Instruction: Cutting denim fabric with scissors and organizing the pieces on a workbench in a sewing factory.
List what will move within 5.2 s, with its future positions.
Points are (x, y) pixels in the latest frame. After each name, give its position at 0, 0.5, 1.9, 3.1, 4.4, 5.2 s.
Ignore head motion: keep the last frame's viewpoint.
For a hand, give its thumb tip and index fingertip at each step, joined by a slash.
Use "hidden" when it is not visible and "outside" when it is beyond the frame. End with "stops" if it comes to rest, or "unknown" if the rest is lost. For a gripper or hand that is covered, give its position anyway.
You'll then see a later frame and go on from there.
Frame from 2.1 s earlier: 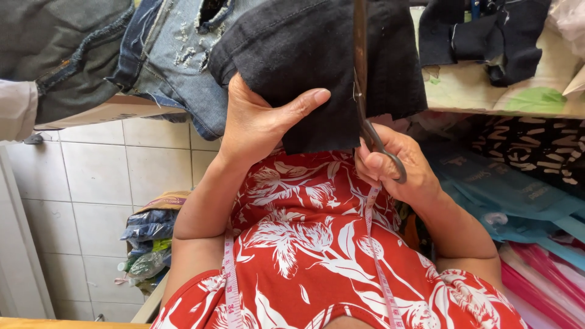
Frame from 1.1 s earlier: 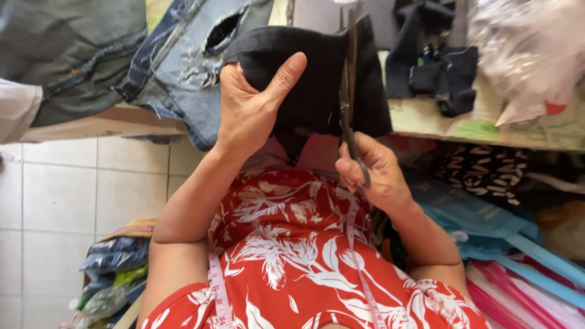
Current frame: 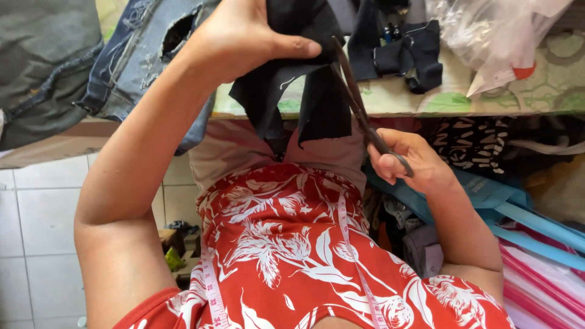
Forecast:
large metal scissors: (359, 110) (361, 103) (354, 102) (350, 105) (334, 89) (441, 31)
rectangular black denim patch: (279, 82) (281, 93) (282, 107) (284, 99) (294, 116) (287, 92)
black denim piece with waistband: (324, 87) (328, 93) (329, 102) (328, 84) (325, 91) (324, 85)
left hand: (319, 50)/(316, 9) (329, 47)/(295, 56) (328, 71)/(316, 41) (316, 56)/(251, 39) (315, 86)/(322, 33) (295, 41)/(299, 2)
right hand: (381, 160)/(385, 165) (381, 149)/(381, 156) (368, 154)/(382, 156) (366, 156)/(380, 158) (349, 138)/(356, 142) (430, 86)/(443, 77)

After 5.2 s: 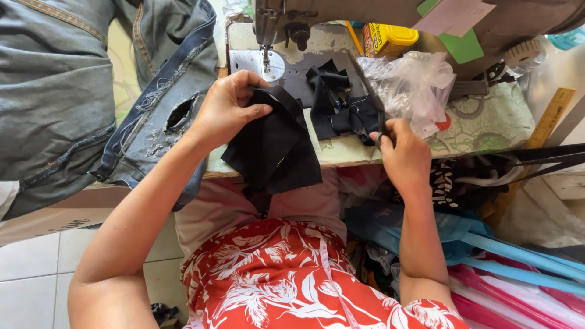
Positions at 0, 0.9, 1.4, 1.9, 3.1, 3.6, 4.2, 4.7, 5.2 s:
large metal scissors: (373, 99) (380, 116) stops
rectangular black denim patch: (265, 146) (235, 149) (211, 134) (193, 123) stops
black denim piece with waistband: (294, 142) (316, 122) (306, 114) (301, 117) (323, 126) (251, 139) (286, 142) (272, 150) (263, 140)
left hand: (269, 111)/(269, 86) (254, 125)/(252, 101) unknown
right hand: (376, 137)/(384, 130) (322, 120)/(312, 112) (336, 111)/(304, 85) (318, 136)/(324, 104) (339, 134)/(338, 123) (382, 109)/(369, 115) (337, 172)/(326, 172) (318, 186)/(314, 182) (343, 164)/(343, 160)

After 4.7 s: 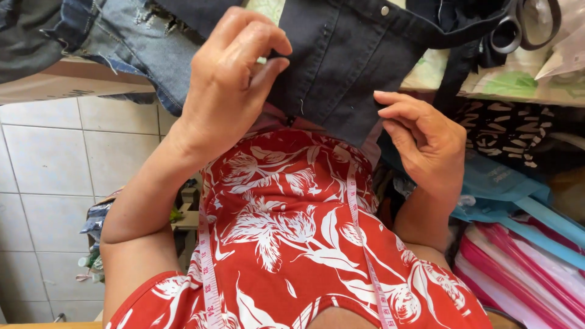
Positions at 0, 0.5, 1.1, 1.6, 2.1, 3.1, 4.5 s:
rectangular black denim patch: (201, 11) (201, 11) (201, 11) (201, 11) (201, 11) (171, 22) (182, 37)
black denim piece with waistband: (347, 64) (344, 45) (356, 43) (311, 40) (333, 23) (285, 36) (285, 36)
left hand: (279, 56)/(282, 51) (341, 200)/(361, 185) (342, 79)/(382, 37) (349, 61)/(371, 52) (398, 104)/(447, 23) (119, 26)/(129, 14) (80, 42)/(94, 11)
right hand: (385, 120)/(382, 114) (436, 96)/(438, 91) (366, 102)/(364, 88) outside (474, 104)/(475, 97) (245, 68)/(229, 72) (242, 85)/(230, 93)

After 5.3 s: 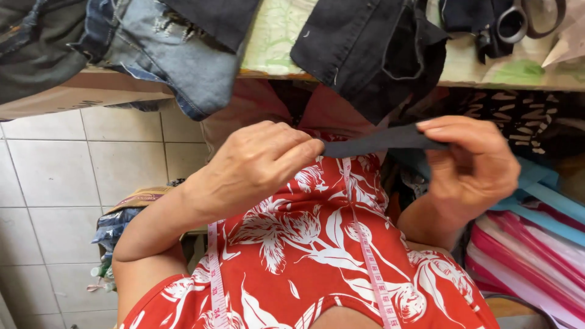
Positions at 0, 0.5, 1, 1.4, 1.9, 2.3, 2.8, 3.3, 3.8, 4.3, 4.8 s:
black denim piece with waistband: (370, 55) (388, 63) (414, 63) (406, 68) (397, 62) (398, 56) (382, 82) (435, 119) (440, 103) (436, 117) (449, 114)
bunch of black fabric scraps: (475, 18) (475, 18) (475, 18) (475, 18) (475, 18) (475, 18) (475, 18) (475, 18) (475, 18) (462, 9) hidden
left hand: (307, 149)/(317, 144) (366, 72)/(391, 49) (366, 70)/(390, 62) (373, 75)/(366, 84) (371, 99)/(368, 99) (348, 75)/(353, 68) (364, 65)/(375, 58) (395, 94)/(444, 81) (396, 85)/(422, 62) (397, 95)/(419, 93) (411, 85)/(445, 87)
right hand: (432, 139)/(437, 134) (445, 113)/(439, 108) (455, 59)/(472, 38) (465, 50)/(475, 55) (466, 50)/(473, 45) (469, 50)/(478, 44) (420, 103)/(420, 88) (441, 103)/(439, 97) (467, 72)/(478, 77) (434, 8)/(440, 27) (493, 25)/(493, 21)

